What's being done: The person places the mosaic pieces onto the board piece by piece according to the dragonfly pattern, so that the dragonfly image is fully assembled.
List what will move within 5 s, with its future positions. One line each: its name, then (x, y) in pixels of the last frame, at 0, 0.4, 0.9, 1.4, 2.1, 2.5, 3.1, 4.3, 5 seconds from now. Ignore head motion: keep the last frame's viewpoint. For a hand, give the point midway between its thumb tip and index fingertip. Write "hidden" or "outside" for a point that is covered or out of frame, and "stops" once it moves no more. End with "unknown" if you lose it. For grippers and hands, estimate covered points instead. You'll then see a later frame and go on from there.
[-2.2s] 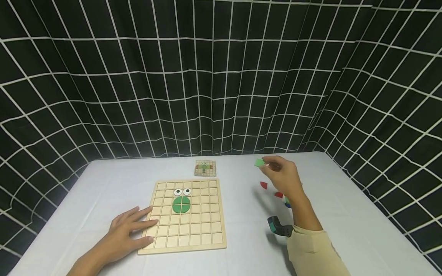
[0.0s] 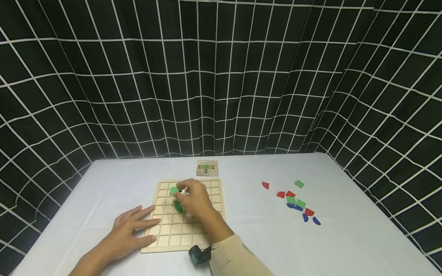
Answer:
green square tile: (173, 191) (173, 198) (170, 199) stops
right hand: (179, 191) (178, 196) (174, 198) (174, 199) (181, 184) (198, 184) (251, 183) (297, 189) (297, 199)

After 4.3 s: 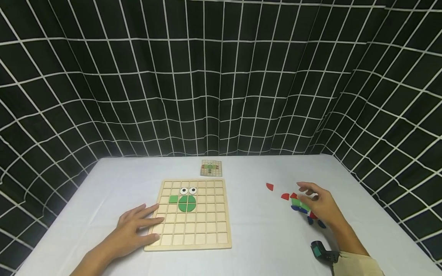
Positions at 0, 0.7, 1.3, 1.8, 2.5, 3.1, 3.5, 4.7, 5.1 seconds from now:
green square tile: (296, 202) (296, 202) (295, 201) (295, 201) (296, 184) (279, 169) (245, 173) (179, 183) (173, 190)
right hand: (302, 191) (302, 201) (300, 202) (301, 203) (300, 185) (283, 174) (250, 175) (183, 184) (176, 191)

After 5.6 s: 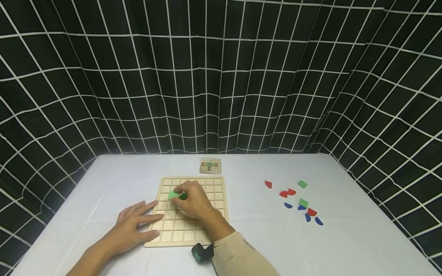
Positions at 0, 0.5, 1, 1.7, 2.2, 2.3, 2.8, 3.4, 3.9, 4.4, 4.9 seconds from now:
green square tile: (173, 195) (171, 202) stops
right hand: (176, 196) (175, 203) (174, 205) (177, 192) (205, 181) (214, 178) (261, 160) (275, 169) (274, 179) (272, 182) (270, 185)

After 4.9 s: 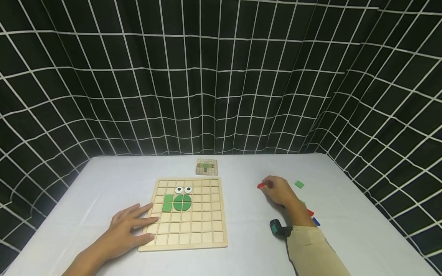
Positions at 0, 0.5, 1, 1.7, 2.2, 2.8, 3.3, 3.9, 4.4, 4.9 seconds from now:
red quarter-circle tile: (261, 186) (261, 181) (259, 170) (252, 161) (218, 165) (184, 174) (165, 184) (159, 193) (158, 197) (158, 199)
right hand: (266, 186) (266, 182) (264, 172) (257, 164) (223, 167) (190, 176) (170, 184) (163, 195) (163, 198) (163, 185)

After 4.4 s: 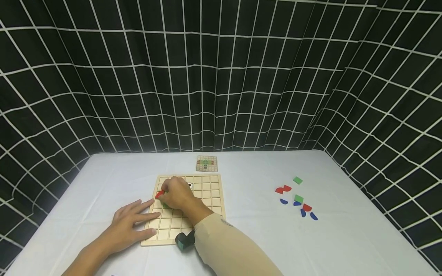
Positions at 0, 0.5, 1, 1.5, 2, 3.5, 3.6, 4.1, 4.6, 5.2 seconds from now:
red quarter-circle tile: (280, 190) (280, 190) (280, 190) (280, 190) (280, 190) (280, 190) (280, 190) (279, 191) (280, 190) (276, 175)
right hand: (165, 194) (165, 181) (171, 175) (195, 178) (232, 177) (284, 187) (284, 189) (284, 190) (284, 192) (280, 178)

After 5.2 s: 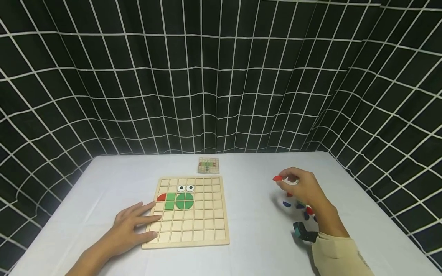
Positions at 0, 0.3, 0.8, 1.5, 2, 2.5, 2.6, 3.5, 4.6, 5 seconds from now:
red quarter-circle tile: (278, 178) (269, 172) (238, 174) (194, 178) (173, 187) (161, 197) (160, 199) (158, 206) stops
right hand: (283, 181) (275, 174) (244, 176) (199, 180) (177, 186) (164, 197) (163, 200) (161, 204) (202, 183) (240, 173)

